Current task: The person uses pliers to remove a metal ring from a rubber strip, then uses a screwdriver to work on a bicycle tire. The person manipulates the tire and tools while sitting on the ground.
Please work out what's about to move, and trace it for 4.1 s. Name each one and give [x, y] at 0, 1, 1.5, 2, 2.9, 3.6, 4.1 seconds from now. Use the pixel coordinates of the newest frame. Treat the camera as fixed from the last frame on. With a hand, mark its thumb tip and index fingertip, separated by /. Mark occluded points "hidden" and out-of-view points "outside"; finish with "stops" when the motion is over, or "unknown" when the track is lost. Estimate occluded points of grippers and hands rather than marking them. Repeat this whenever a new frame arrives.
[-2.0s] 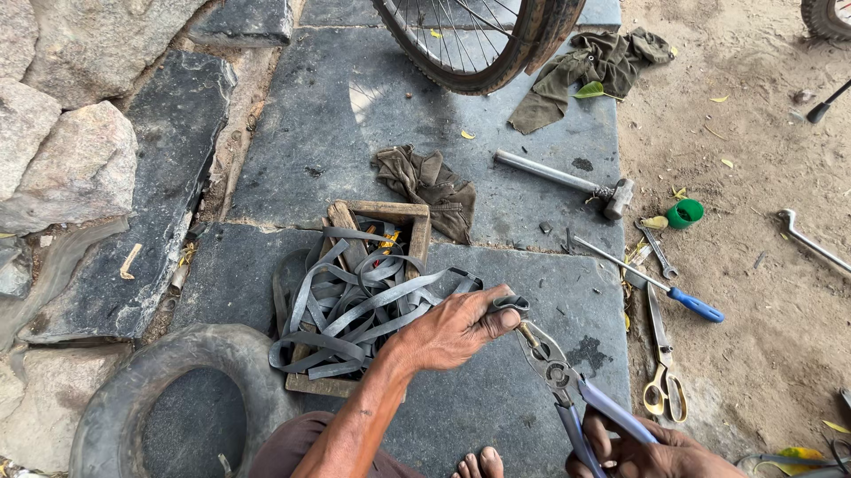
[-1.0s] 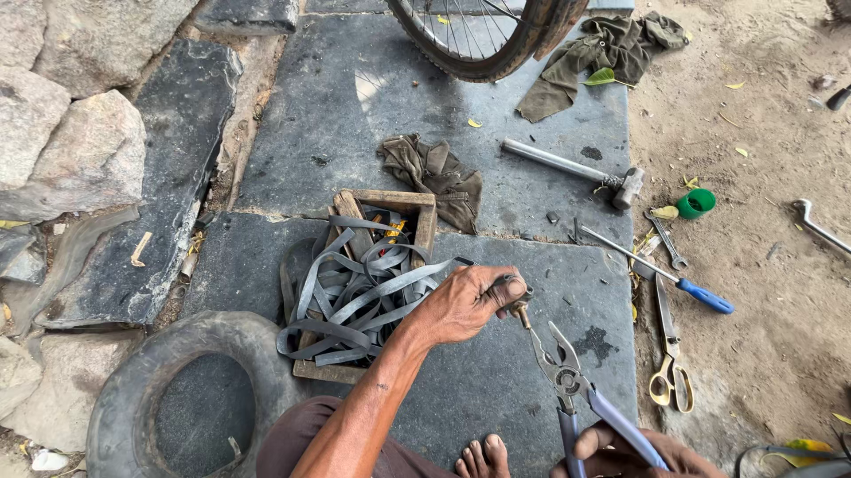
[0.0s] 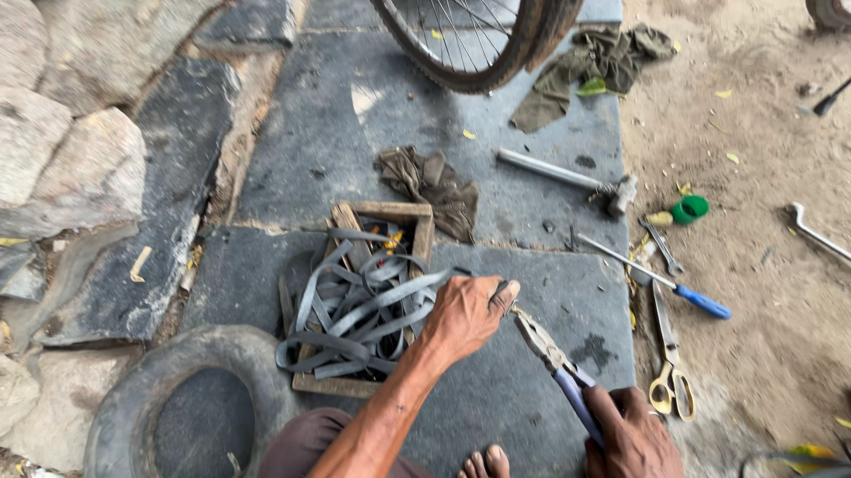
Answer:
pliers with lavender handles: [556, 361] [554, 375] [557, 387] [553, 383] [550, 395] stops
black rubber tube piece: [500, 295] [513, 308] [500, 298] [511, 310] [509, 314] [495, 305] [511, 318]
brass valve stem: [516, 311] [530, 334] [518, 321] [528, 335] [524, 344] [505, 331] [524, 346]
left hand: [516, 288]/[488, 311] [537, 308]/[515, 317] [517, 292]/[506, 273] [536, 310]/[522, 315] [530, 312]/[519, 318] [512, 301]/[497, 299] [531, 320]/[520, 314]
right hand: [601, 415]/[619, 386] [612, 471]/[583, 417] [602, 475]/[590, 430] [610, 473]/[581, 455] [628, 477]/[569, 454] [581, 461]/[573, 420] outside/[577, 476]

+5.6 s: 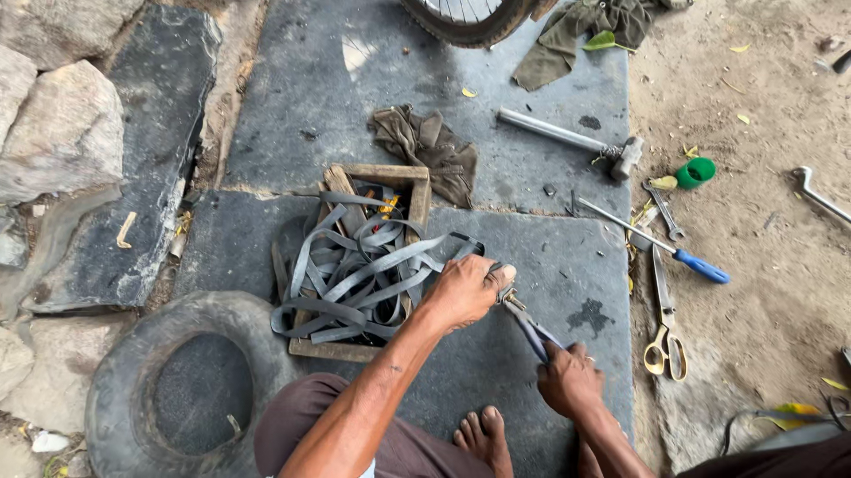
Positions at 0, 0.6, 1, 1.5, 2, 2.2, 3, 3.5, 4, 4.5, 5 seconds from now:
pliers with lavender handles: [528, 325] [527, 298] stops
black rubber tube piece: [497, 275] [515, 276] [516, 279] stops
brass valve stem: [509, 296] [516, 300] [522, 304] [528, 308] [527, 309] stops
left hand: [508, 272]/[488, 284] [531, 273]/[512, 283] [531, 278]/[513, 285] [524, 280]/[508, 294] [527, 282]/[511, 293] [525, 280]/[510, 290] [531, 284]/[512, 295] [529, 282]/[509, 297] stops
right hand: [543, 362]/[546, 343] [529, 303]/[521, 320] [529, 303]/[523, 316] [525, 317]/[536, 304] [533, 303]/[526, 318] [527, 320]/[538, 303] [536, 310]/[534, 315] [527, 317]/[532, 317] [530, 329]/[542, 305] [532, 314]/[523, 319] [526, 337]/[543, 307]

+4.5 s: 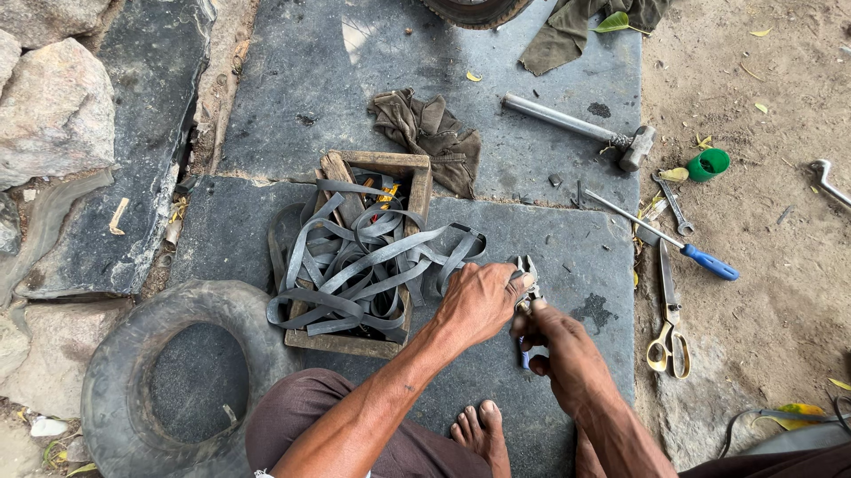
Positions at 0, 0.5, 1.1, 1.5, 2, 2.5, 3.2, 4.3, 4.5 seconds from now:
black rubber tube piece: [516, 278] [516, 277] [516, 277] [514, 279] [516, 277] [516, 275] [512, 273] [496, 259] [494, 254]
brass valve stem: [525, 305] [527, 309] [524, 307] [525, 308] [527, 308] [526, 306] [522, 304] [513, 288] [510, 284]
small rusty nut: hidden hidden hidden hidden hidden hidden hidden [578, 310] [570, 295]
left hand: [528, 282]/[507, 295] [529, 280]/[506, 292] [531, 277]/[506, 288] [530, 279]/[506, 293] [530, 278]/[510, 292] [530, 277]/[508, 291] [526, 273]/[506, 287] [515, 261]/[503, 263] [509, 256]/[499, 250]
right hand: [533, 309]/[524, 314] [527, 332]/[545, 302] [531, 311]/[531, 314] [524, 328]/[535, 308] [527, 330]/[538, 302] [536, 309]/[529, 315] [541, 304]/[528, 308] [581, 312]/[575, 310] [591, 311]/[586, 300]

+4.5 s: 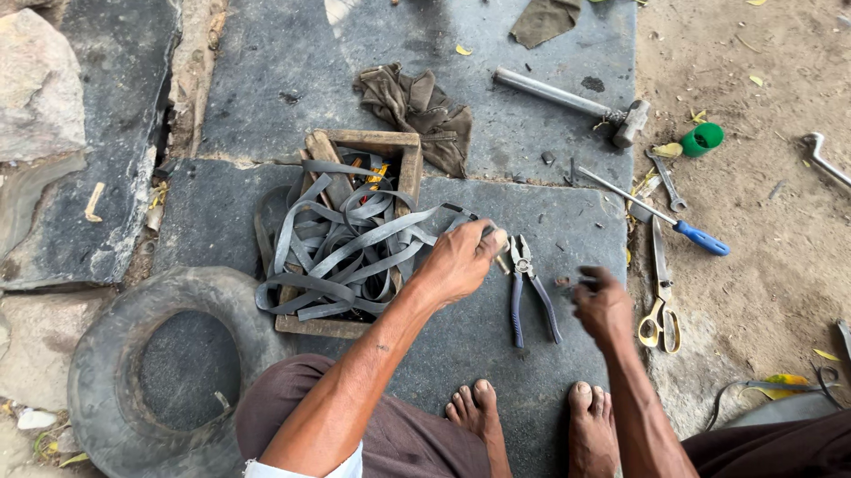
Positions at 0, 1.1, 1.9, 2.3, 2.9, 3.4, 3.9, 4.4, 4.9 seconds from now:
pliers with lavender handles: [524, 268] [576, 239] [542, 276] [547, 273] [532, 295] [547, 269] [518, 288] [509, 279] [509, 279]
black rubber tube piece: [487, 234] [483, 237] [495, 251] [504, 230] [501, 276] [474, 242] [437, 209] [443, 237] [469, 250]
brass valve stem: [503, 264] [504, 224] hidden hidden hidden hidden hidden [459, 251] [481, 251]
left hand: [502, 235]/[491, 230] [484, 196]/[474, 250] [488, 208]/[487, 268] [523, 235]/[494, 250] [511, 248]/[502, 278] [476, 200]/[485, 226] [455, 211]/[450, 202] [461, 230]/[460, 236] [476, 222]/[475, 241]
right hand: [584, 289]/[578, 278] [555, 313]/[560, 277] [545, 319]/[555, 300] [542, 325]/[550, 305] [527, 372]/[525, 349] [535, 335]/[529, 320] [528, 327]/[517, 300] [643, 191]/[660, 184] [645, 189]/[676, 188]

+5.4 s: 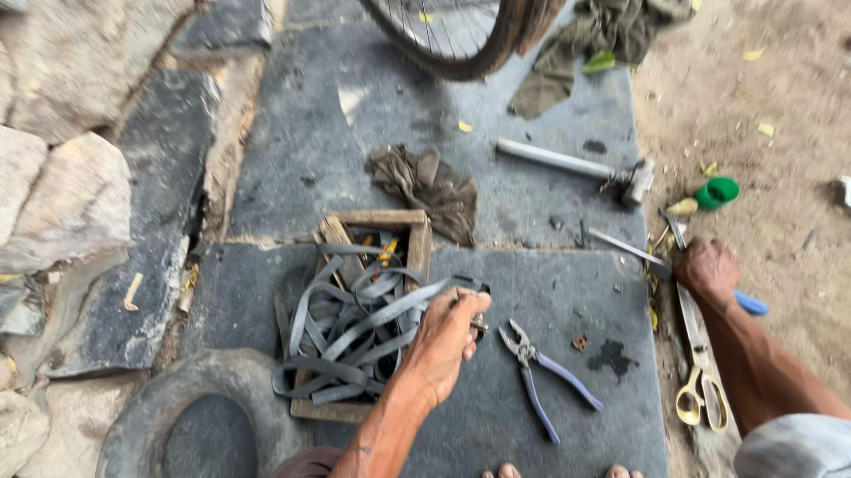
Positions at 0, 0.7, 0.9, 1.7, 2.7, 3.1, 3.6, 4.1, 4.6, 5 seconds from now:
black rubber tube piece: [469, 319] [474, 337] [460, 346] [453, 382] [410, 393] [411, 387] [427, 373] [437, 374] [449, 371] [423, 321]
brass valve stem: [480, 327] [500, 329] [501, 323] [499, 328] [460, 324] [461, 321] [465, 322] [473, 312] [475, 282] [443, 258]
small steel spanner: [675, 231] [696, 209] [678, 246] [530, 400] [473, 375] [470, 371] [471, 359] [477, 354] [511, 352] [514, 369]
left hand: [483, 298]/[478, 312] [508, 284]/[496, 306] [508, 281]/[502, 310] [502, 284]/[493, 317] [416, 274]/[466, 314] [412, 279]/[464, 303] [411, 290]/[465, 298] [428, 297]/[478, 320] [489, 299]/[499, 296] [458, 263]/[467, 268]
right hand: [662, 241]/[685, 236] [694, 210]/[692, 198] [683, 277]/[681, 239] [587, 382]/[568, 353] [503, 402]/[500, 364] [496, 394]/[492, 355] [498, 389]/[490, 349] [503, 382]/[496, 345] [530, 345]/[521, 314] [528, 379]/[534, 384]

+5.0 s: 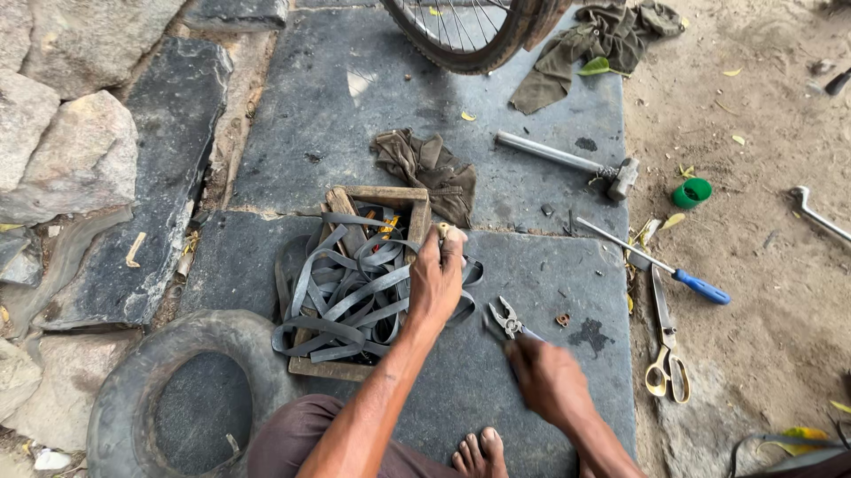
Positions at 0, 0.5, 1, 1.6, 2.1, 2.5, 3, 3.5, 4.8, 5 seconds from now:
black rubber tube piece: [443, 244] [508, 291] [503, 284] [442, 264] [691, 264] stops
brass valve stem: [443, 230] [515, 288] [510, 287] [565, 297] [529, 316] [520, 315] [516, 305] [520, 306] [534, 302] [533, 303]
small steel spanner: [503, 333] [507, 364] stops
left hand: [457, 234]/[464, 241] [513, 301]/[506, 290] [506, 299]/[502, 287] [461, 261]/[440, 257] [505, 302]/[500, 301] [518, 318]/[514, 318] [516, 310]/[512, 314] [515, 310]/[507, 317] [532, 308]/[523, 301] [530, 309]/[522, 302]
right hand: [513, 350]/[518, 356] [538, 301]/[535, 290] [550, 302]/[549, 286] [576, 301]/[578, 300] [538, 320]/[532, 318] [521, 319]/[520, 316] [596, 327]/[588, 319] [589, 311]/[600, 299] [547, 312]/[547, 306] [547, 313]/[545, 306]

